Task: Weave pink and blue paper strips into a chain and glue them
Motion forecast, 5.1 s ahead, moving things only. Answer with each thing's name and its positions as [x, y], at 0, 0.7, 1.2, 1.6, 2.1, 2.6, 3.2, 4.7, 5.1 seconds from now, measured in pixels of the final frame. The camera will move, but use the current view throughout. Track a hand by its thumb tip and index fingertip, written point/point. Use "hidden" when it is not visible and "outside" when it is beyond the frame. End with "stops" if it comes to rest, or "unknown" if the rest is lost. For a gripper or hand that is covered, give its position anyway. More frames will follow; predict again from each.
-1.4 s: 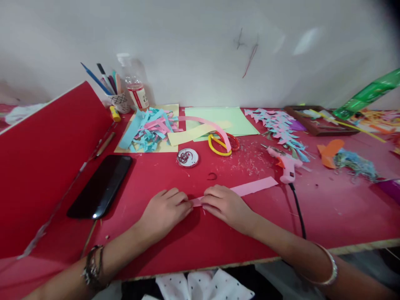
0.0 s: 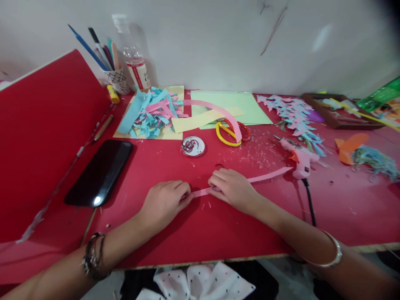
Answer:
left hand: [191, 195]/[184, 198] [202, 195]/[193, 197] [184, 195]/[175, 200] [174, 197]/[167, 201] [199, 213]/[201, 195] [211, 225]/[209, 193] [210, 218]/[206, 192] [159, 201]/[156, 201] [203, 218]/[208, 196]
right hand: [207, 190]/[214, 189] [211, 194]/[216, 195] [218, 190]/[224, 192] [215, 188]/[223, 190] [211, 190]/[217, 190] [218, 186]/[223, 188] [214, 189]/[216, 189] [222, 186]/[227, 186] [214, 189]/[219, 189]

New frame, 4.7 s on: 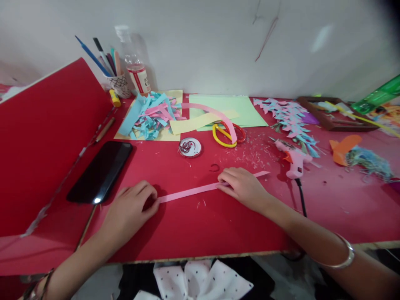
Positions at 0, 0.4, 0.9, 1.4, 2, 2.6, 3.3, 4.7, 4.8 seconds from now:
long folded pink paper strip: [203, 188] [205, 188] [204, 190] [208, 188] [217, 185] [215, 183] [213, 183] [205, 181] [205, 179]
left hand: [156, 199]/[154, 199] [197, 216]/[203, 195] [214, 226]/[210, 192] [216, 223]/[212, 192] [214, 219]/[222, 186] [215, 185]/[207, 183] [210, 182]/[204, 182] [196, 184]/[194, 181] [195, 182]/[194, 181]
right hand: [217, 185]/[222, 185] [209, 188]/[214, 188] [220, 186]/[225, 186] [222, 186]/[227, 187] [221, 185]/[228, 185] [224, 183]/[229, 183] [246, 179]/[252, 183] [210, 186]/[205, 178] [210, 186]/[205, 177]

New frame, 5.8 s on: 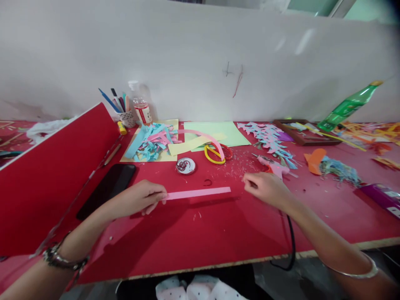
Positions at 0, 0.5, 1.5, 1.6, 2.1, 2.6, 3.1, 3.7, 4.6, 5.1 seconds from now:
long folded pink paper strip: [184, 194] [188, 196] [202, 184] [202, 184] [198, 187] [200, 201] [201, 206] [217, 193] [195, 208] [183, 209]
left hand: [169, 195]/[163, 208] [184, 198]/[184, 202] [94, 204]/[87, 187] [95, 205]/[88, 188] [107, 191]/[103, 177] [194, 201]/[191, 206] [170, 203]/[168, 210] [97, 212]/[107, 204] [188, 209]/[183, 217] [130, 194]/[130, 196]
right hand: [245, 184]/[247, 190] [195, 198]/[201, 204] [222, 187]/[227, 196] [222, 188]/[227, 196] [219, 190]/[223, 198] [201, 201]/[208, 208] [219, 200]/[228, 211] [234, 193]/[243, 202] [204, 206]/[207, 213] [214, 198]/[217, 203]

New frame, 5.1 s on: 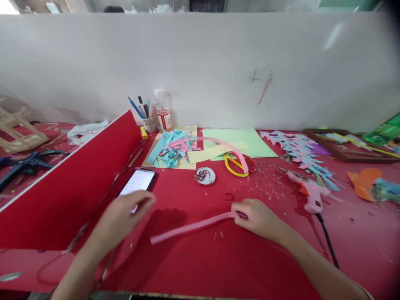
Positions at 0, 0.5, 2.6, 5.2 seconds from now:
left hand: [154, 202]/[153, 204] [135, 183]/[131, 174] unknown
right hand: [237, 215]/[241, 221] [234, 215]/[237, 222] [231, 210]/[231, 215] [230, 210]/[230, 216]

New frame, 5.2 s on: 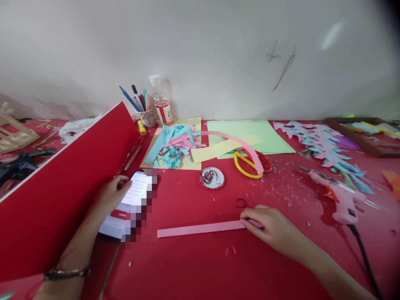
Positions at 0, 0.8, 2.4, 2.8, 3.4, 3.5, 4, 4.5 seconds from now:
long folded pink paper strip: [209, 227] [209, 228] [209, 228] [209, 228] [223, 229] [227, 229] [231, 239] [210, 232]
left hand: [131, 182]/[128, 181] [131, 180]/[129, 182] [134, 208]/[124, 179] [144, 200]/[128, 173] [229, 225]/[225, 228] [227, 224]/[224, 228] [229, 237]/[225, 243] [210, 230]/[205, 235]
right hand: [243, 221]/[242, 226] [243, 220]/[242, 225] [244, 221]/[243, 226] [244, 220]/[242, 225] [242, 225]/[241, 230] [243, 229]/[240, 230] [249, 235]/[249, 240] [275, 232]/[262, 217]

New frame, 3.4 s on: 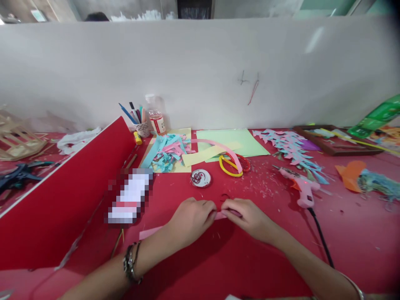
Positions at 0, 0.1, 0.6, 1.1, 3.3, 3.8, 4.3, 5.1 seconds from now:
long folded pink paper strip: [209, 217] [212, 217] [215, 224] [196, 216] [219, 215] [220, 221] [195, 213] [192, 256]
left hand: [214, 213]/[211, 217] [212, 212]/[210, 217] [212, 221]/[210, 227] [196, 213]/[192, 219] [215, 218]/[208, 222] [216, 218]/[210, 224] [187, 212]/[186, 219] [211, 224]/[210, 221]
right hand: [223, 212]/[224, 217] [224, 215]/[223, 218] [230, 220]/[230, 225] [243, 209]/[235, 201] [226, 208]/[219, 209] [226, 215]/[227, 221] [264, 198]/[265, 205] [221, 222]/[217, 224]

